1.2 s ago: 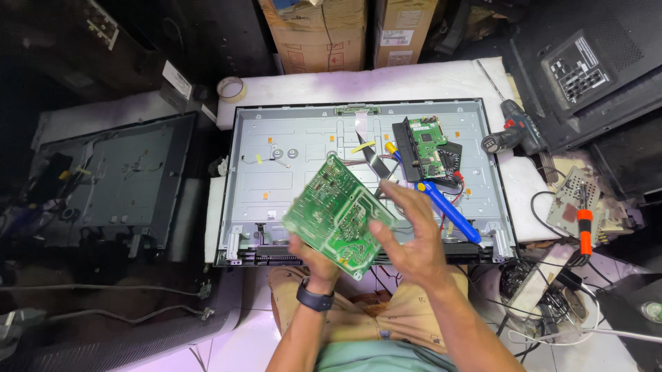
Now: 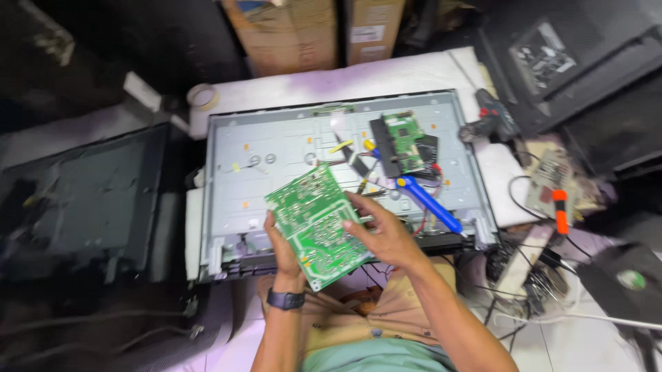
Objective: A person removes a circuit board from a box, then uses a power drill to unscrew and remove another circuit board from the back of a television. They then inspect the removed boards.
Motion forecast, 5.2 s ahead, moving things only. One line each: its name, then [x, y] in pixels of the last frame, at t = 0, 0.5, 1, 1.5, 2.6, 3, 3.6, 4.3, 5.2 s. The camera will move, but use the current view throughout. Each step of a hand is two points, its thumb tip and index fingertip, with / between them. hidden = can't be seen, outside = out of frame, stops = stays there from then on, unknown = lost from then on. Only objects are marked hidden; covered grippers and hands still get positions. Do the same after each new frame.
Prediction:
large green circuit board: [319, 225] [317, 215] [352, 226] [321, 229] [314, 215] [314, 216] [328, 201] stops
orange and black soldering iron: [560, 199] [560, 199] [566, 197] [575, 198] [387, 223] [404, 229] [399, 237] [415, 244] [409, 211]
blue spool of solder wire: hidden hidden hidden hidden [339, 196] [339, 196] [339, 196] [339, 196] [390, 205]
left hand: [270, 212]/[307, 194] [286, 194]/[311, 195] [317, 209]/[313, 209] [282, 220]/[300, 212] [286, 206]/[283, 205] [288, 226]/[280, 205] [307, 221]/[292, 210] [359, 210]/[353, 195] [371, 227]/[372, 224]
right hand: [346, 229]/[348, 197] [438, 192]/[443, 176] [553, 202]/[565, 197] [569, 217]/[588, 205] [395, 240]/[391, 226] [409, 244]/[405, 233] [402, 253]/[398, 242] [415, 262]/[412, 247] [388, 230]/[392, 214]

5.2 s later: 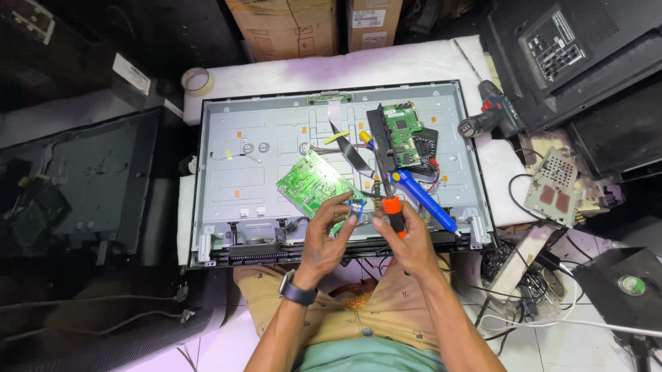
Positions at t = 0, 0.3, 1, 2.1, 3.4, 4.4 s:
orange and black soldering iron: [392, 208] [365, 210] [364, 214] [351, 207] [357, 208] [356, 219]
blue spool of solder wire: [356, 206] [340, 218] [328, 229] [303, 221] [300, 217] [284, 230]
left hand: [356, 223]/[357, 219] [345, 242]/[349, 235] [332, 240]/[341, 236] [333, 235]/[328, 231] [323, 231]/[323, 233] [293, 235]/[318, 226]
right hand: [374, 226]/[380, 209] [351, 228]/[353, 220] [349, 234]/[352, 232] [335, 231]/[337, 219] [340, 228]/[344, 219] [335, 245]/[348, 242]

